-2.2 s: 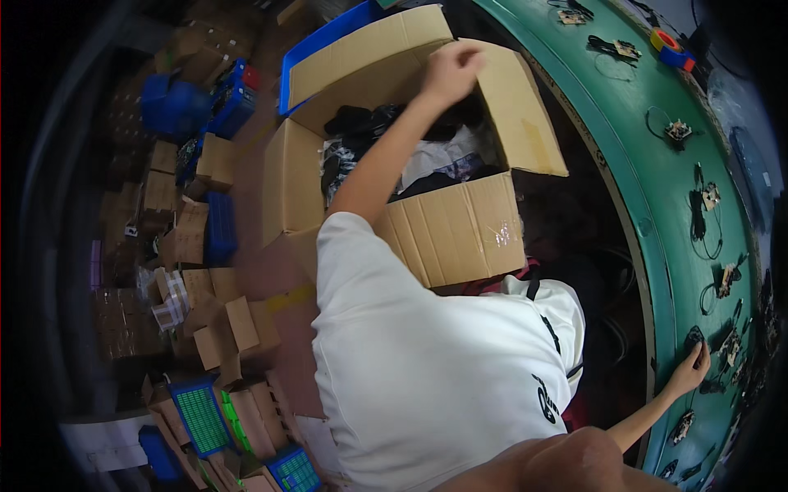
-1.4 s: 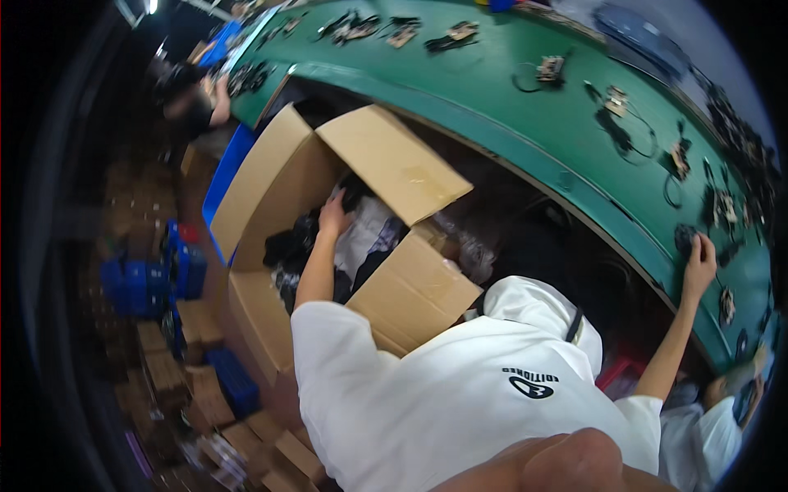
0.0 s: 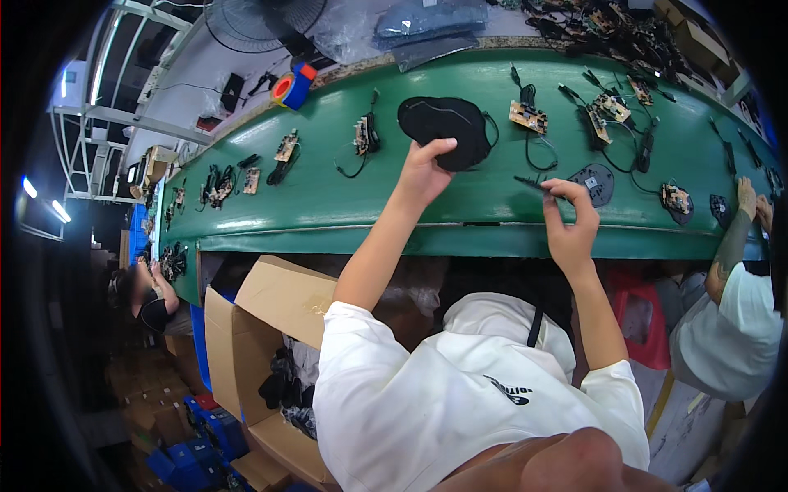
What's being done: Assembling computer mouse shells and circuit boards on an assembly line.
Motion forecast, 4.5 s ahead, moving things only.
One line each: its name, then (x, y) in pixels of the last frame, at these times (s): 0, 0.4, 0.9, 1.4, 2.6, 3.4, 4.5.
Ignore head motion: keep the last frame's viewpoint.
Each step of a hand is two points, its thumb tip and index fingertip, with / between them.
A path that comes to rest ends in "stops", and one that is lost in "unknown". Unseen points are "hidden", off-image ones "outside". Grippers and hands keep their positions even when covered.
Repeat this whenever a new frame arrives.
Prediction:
black mouse base shell: hidden hidden hidden hidden (348, 129) (276, 141) (303, 208)
black mouse base shell: (446, 132) (409, 127) (423, 132) (439, 137) (391, 127) (350, 155) (350, 190)
black mouse base shell: hidden hidden hidden hidden (440, 125) (397, 195) (397, 195)
black mouse base shell: (532, 186) (500, 189) (512, 182) (515, 190) stops
left hand: (453, 141)/(453, 115) (418, 136)/(414, 111) (417, 138)/(428, 122) (426, 142)/(439, 123) (371, 121)/(378, 109) (280, 131)/(287, 126) (296, 195)/(285, 182)
right hand: (545, 198)/(550, 186) (483, 214)/(491, 199) (497, 198)/(505, 173) (485, 153)/(472, 118) (442, 126)/(446, 118) (362, 161)/(354, 150) (523, 187)/(520, 179)

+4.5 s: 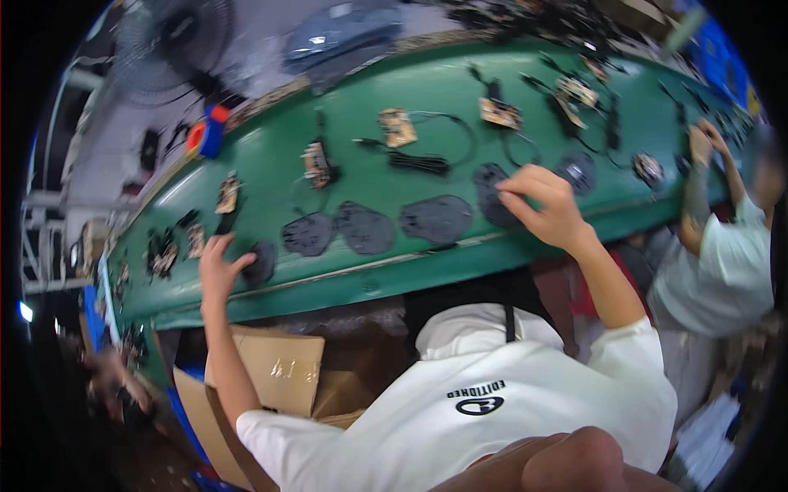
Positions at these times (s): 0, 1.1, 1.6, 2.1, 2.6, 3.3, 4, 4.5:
black mouse base shell: (436, 219) (436, 219) (436, 219) (436, 219) (436, 219) (424, 224) (456, 204) (446, 201)
black mouse base shell: (495, 194) (495, 194) (495, 194) (509, 200) (512, 204) (518, 194) stops
left hand: (247, 248)/(231, 235) (259, 274)/(253, 247) (410, 228)/(421, 202) (517, 221)/(518, 163) (508, 222)/(511, 173) (479, 243)/(487, 186) (450, 223)/(457, 180) (441, 214)/(440, 178)
right hand: (509, 195)/(505, 186) (416, 28)/(418, 27) (517, 208)/(524, 203) (526, 200)/(516, 186) (521, 199)/(520, 190) (437, 26)/(429, 24) (427, 36)/(424, 34) (463, 197)/(465, 192)

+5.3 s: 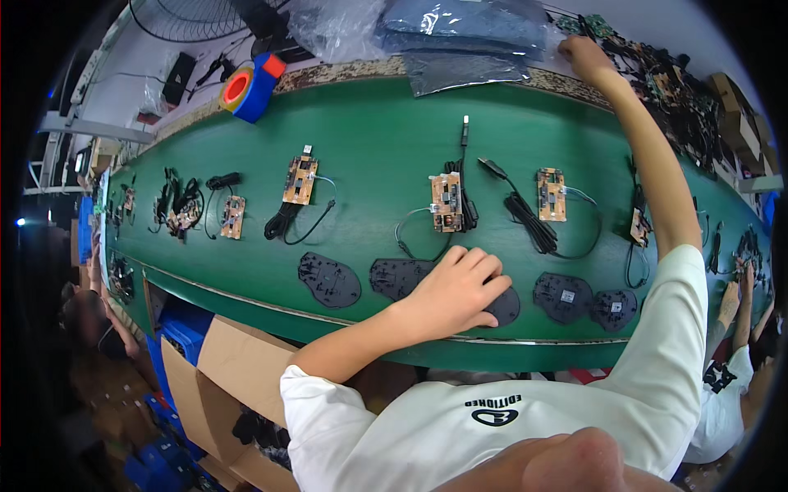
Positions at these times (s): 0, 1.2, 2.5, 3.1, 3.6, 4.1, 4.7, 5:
black mouse base shell: (496, 303) (482, 293) (493, 296) (491, 299) (489, 298) (482, 302) stops
left hand: (490, 322)/(510, 286) (480, 305)/(506, 266) (472, 309)/(500, 270) (474, 309)/(499, 271) (470, 309)/(495, 274) (466, 311)/(492, 278) (457, 319)/(487, 285) (462, 318)/(491, 282)
right hand: (574, 55)/(566, 48) (496, 297)/(498, 290) (556, 410)/(559, 416) (543, 406)/(546, 409) (542, 421)/(545, 421) (549, 422)/(551, 420) (580, 204)/(572, 193) (531, 50)/(528, 44)

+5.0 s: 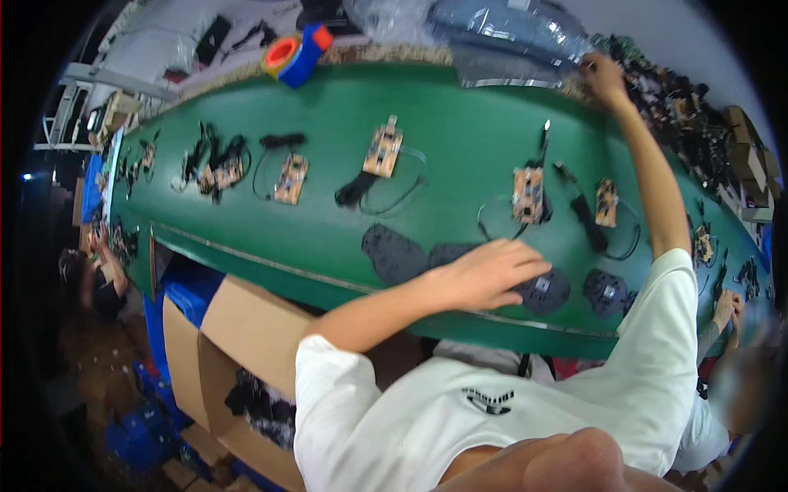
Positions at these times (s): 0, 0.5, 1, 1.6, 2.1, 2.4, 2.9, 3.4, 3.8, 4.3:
black mouse base shell: (394, 255) (394, 255) (394, 255) (394, 255) (394, 255) (394, 255) (378, 258) (381, 245) (382, 245) (376, 238)
black mouse base shell: (449, 256) (449, 256) (454, 265) (470, 275) stops
left hand: (517, 300)/(551, 267) (474, 258)/(489, 226) (457, 232)/(461, 222) (456, 223)/(460, 216) (467, 217)/(472, 210) (459, 204)/(468, 195) (381, 269)/(379, 238) (381, 269)/(367, 226) (384, 269)/(365, 222) (389, 261)/(367, 210)
right hand: (586, 66)/(584, 60) (581, 165)/(581, 160) (469, 252)/(476, 247) (527, 151)/(533, 141) (597, 50)/(599, 52) (574, 177)/(572, 172) (521, 332)/(518, 323) (517, 323)/(521, 316) (471, 307)/(472, 304) (391, 232)/(397, 227)

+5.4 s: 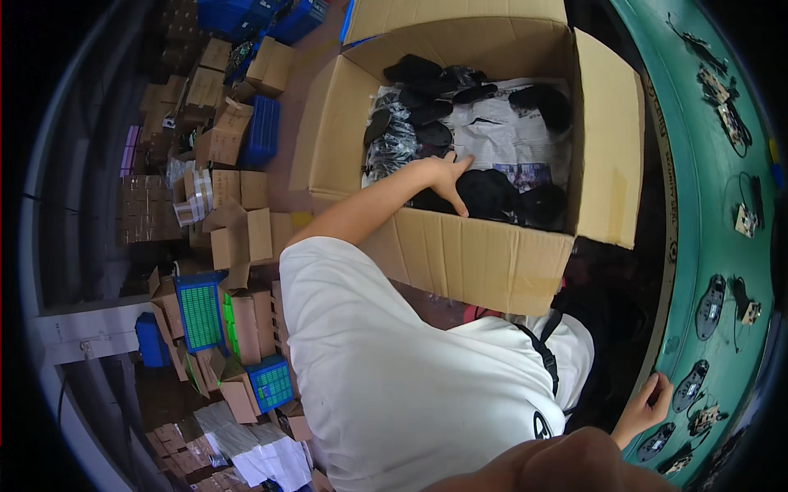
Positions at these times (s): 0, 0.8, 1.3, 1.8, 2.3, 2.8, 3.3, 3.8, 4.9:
bunch of black mouse shells: (495, 194) (519, 204) (497, 174) (534, 188) (545, 190) (698, 117) hidden hidden hidden
left hand: (461, 215)/(471, 154) (488, 220)/(520, 178) (477, 186)/(493, 160) (526, 208)/(528, 182) (529, 207)/(535, 170) (709, 124)/(720, 121) unknown
right hand: (657, 376)/(657, 375) (658, 373)/(657, 373) (659, 366)/(658, 366) (660, 366)/(661, 364) (665, 372)/(666, 368) (659, 373)/(662, 372) (664, 373)/(665, 369) (706, 431)/(707, 435) (716, 436)/(719, 441)

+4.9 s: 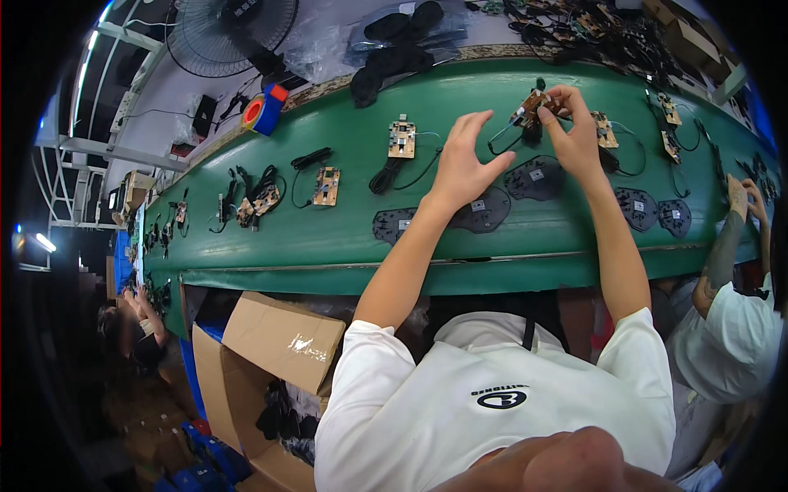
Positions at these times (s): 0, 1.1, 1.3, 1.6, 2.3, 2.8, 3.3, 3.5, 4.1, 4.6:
circuit board with USB cable: (536, 111) (507, 232) (530, 210) (557, 173) (557, 168) (551, 171) (552, 172) (549, 172) (542, 177) (542, 169)
left hand: (512, 153)/(494, 119) (513, 166)/(520, 160) (509, 158)/(513, 152) (507, 160)/(508, 154) (519, 197)/(513, 174) (502, 178)/(503, 169) (506, 183)/(505, 176) (507, 184)/(505, 177) (501, 186)/(504, 182) (500, 197)/(505, 182)
right hand: (544, 107)/(549, 94) (524, 251)/(507, 229) (544, 224)/(527, 201) (562, 191)/(540, 164) (544, 194)/(546, 158) (535, 195)/(539, 159) (542, 198)/(547, 167) (538, 196)/(540, 161) (532, 197)/(540, 165) (528, 188)/(539, 161)

